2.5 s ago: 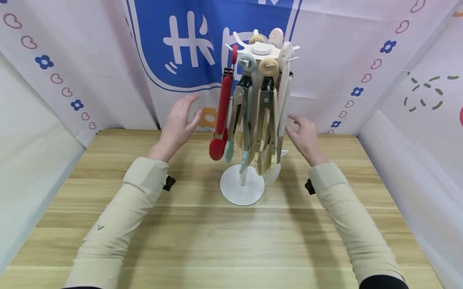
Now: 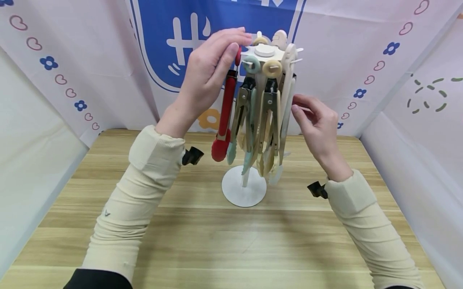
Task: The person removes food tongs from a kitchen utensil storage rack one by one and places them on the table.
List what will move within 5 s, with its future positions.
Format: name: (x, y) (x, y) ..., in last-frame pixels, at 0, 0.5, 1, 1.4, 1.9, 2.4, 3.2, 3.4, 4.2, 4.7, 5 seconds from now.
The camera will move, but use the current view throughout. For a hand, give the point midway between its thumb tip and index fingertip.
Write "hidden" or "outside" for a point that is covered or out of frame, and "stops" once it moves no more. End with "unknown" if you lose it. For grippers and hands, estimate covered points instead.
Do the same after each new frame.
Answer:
steel tongs with white tips: (286, 117) (286, 117) (285, 117) (285, 117) (287, 115) (291, 111) (301, 112) (303, 114) (315, 125) (316, 141) (316, 150)
right hand: (286, 102) (279, 109) (275, 116) (274, 127) (275, 127) (279, 120) (291, 118) (294, 120) (307, 124) (308, 135) (309, 142)

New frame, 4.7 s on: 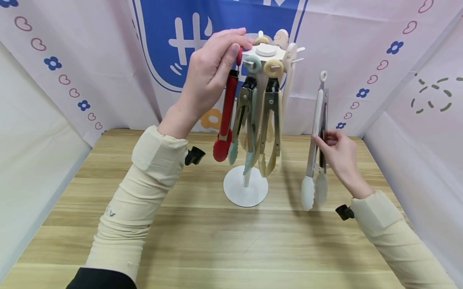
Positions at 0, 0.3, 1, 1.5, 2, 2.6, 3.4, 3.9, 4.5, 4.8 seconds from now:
steel tongs with white tips: (318, 140) (319, 150) (315, 167) (314, 177) (311, 182) (310, 188) (306, 191) stops
right hand: (310, 135) (311, 142) (306, 156) (304, 165) (302, 172) (300, 175) (295, 177) (295, 173) (297, 143) (298, 131)

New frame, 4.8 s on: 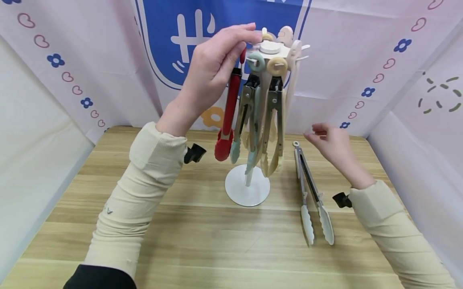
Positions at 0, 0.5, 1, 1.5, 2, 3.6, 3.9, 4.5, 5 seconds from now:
pale pink tongs with beige tips: (285, 35) (285, 35) (285, 35) (285, 35) (285, 35) (285, 36) (284, 81) (287, 84) (290, 86)
right hand: (302, 131) (299, 115) (289, 105) (275, 106) (269, 110) (264, 110) (266, 107) (272, 102) (272, 104)

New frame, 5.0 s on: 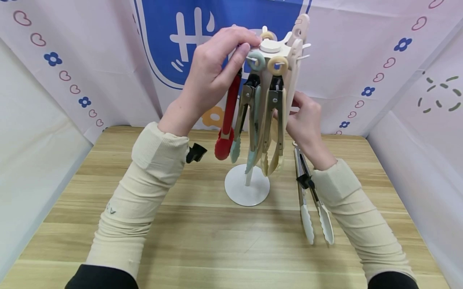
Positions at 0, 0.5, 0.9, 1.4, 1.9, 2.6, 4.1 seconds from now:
pale pink tongs with beige tips: (290, 85) (292, 87) (294, 88) (296, 94) (299, 99) (318, 104) (330, 110)
right hand: (272, 103) (272, 103) (273, 103) (274, 107) (280, 109) (292, 110) (308, 116)

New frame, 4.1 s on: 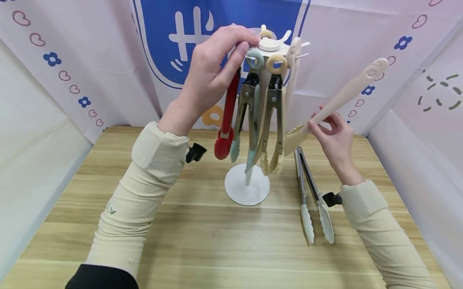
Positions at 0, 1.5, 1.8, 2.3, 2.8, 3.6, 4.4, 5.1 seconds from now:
pale pink tongs with beige tips: (329, 109) (341, 117) (343, 122) (345, 132) (346, 146) (344, 165) (338, 179) (334, 176)
right hand: (308, 115) (325, 126) (327, 130) (332, 138) (335, 148) (335, 167) (328, 180) (324, 176)

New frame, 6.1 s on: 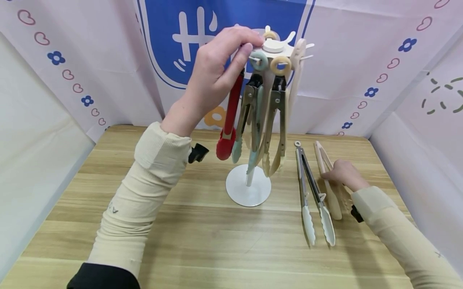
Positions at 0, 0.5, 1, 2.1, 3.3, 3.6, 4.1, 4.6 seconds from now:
right hand: (321, 176) (322, 173) (318, 156) (313, 129) (290, 119) (287, 119) stops

